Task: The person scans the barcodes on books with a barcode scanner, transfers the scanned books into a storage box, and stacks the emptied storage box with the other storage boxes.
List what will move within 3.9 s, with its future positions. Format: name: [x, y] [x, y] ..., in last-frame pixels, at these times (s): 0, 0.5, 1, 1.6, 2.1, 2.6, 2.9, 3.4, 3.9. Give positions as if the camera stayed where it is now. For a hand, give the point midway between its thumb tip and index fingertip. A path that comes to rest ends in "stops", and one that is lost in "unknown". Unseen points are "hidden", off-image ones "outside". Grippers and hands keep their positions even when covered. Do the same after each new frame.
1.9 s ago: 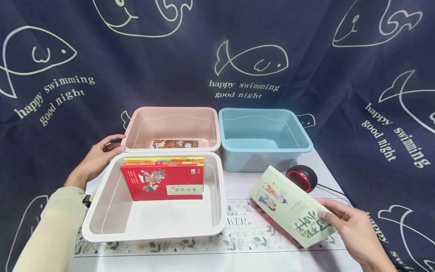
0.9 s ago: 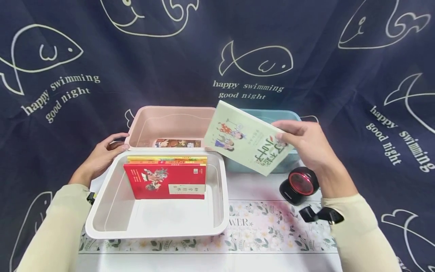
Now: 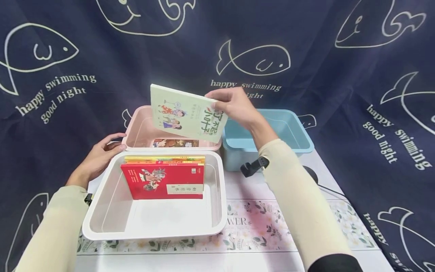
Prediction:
pale green book: [188, 113] [172, 130] [166, 139] [166, 143] [166, 144] [165, 148] hidden hidden hidden
right hand: [213, 103] [194, 120] [185, 133] [184, 144] [186, 144] [186, 145] [186, 141] [194, 139] [197, 161]

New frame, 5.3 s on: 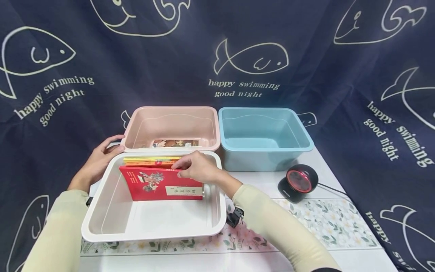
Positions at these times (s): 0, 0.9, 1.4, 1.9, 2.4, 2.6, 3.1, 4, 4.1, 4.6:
red book: [164, 184] [165, 180] [168, 157] [185, 140] [225, 140] [240, 147] [278, 176] [294, 225] [294, 225] [287, 192]
right hand: [178, 173] [181, 166] [191, 143] [217, 127] [258, 133] [274, 141] [313, 173] [321, 223] [321, 222] [319, 186]

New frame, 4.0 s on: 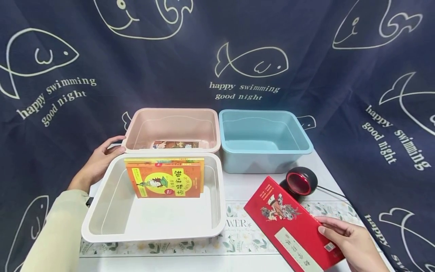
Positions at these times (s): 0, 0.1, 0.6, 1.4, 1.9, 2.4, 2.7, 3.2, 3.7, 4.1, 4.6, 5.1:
red book: [294, 227] [293, 226] [287, 194] [253, 140] [217, 122] [187, 113] [176, 109] [172, 122] [168, 136] [166, 141] [165, 144] [166, 146]
right hand: [321, 225] [321, 223] [318, 188] [282, 127] [243, 106] [211, 96] [199, 94] [190, 107] [184, 127] [182, 136] [182, 145] [184, 143]

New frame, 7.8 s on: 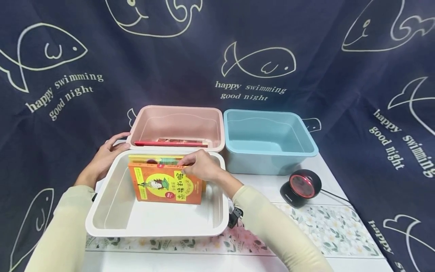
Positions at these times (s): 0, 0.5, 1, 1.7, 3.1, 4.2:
orange book: [167, 184] [165, 190] [167, 178] [192, 156] [281, 188] [294, 231]
right hand: [183, 170] [183, 171] [190, 161] [226, 144] [319, 185] [324, 230]

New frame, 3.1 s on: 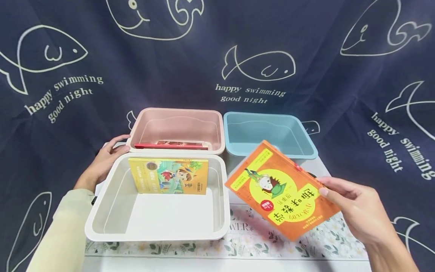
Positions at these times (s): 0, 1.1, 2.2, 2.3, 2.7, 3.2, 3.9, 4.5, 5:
orange book: [282, 190] [295, 234] [276, 178] [275, 173] [261, 146] [230, 123] [196, 109] [181, 118] [170, 130]
right hand: [320, 187] [325, 233] [306, 160] [304, 154] [292, 127] [259, 104] [222, 93] [202, 103] [189, 120]

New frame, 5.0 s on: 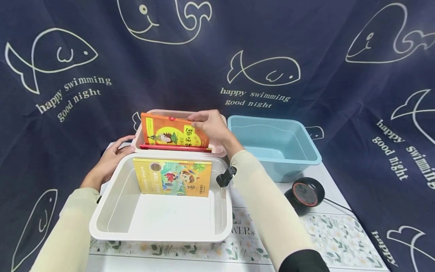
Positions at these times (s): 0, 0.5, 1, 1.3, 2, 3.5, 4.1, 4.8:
orange book: [175, 131] [172, 140] [172, 143] [171, 144] [175, 144] stops
right hand: [194, 122] [190, 136] [189, 143] [190, 144] [201, 142] [205, 164] [195, 165] [188, 172]

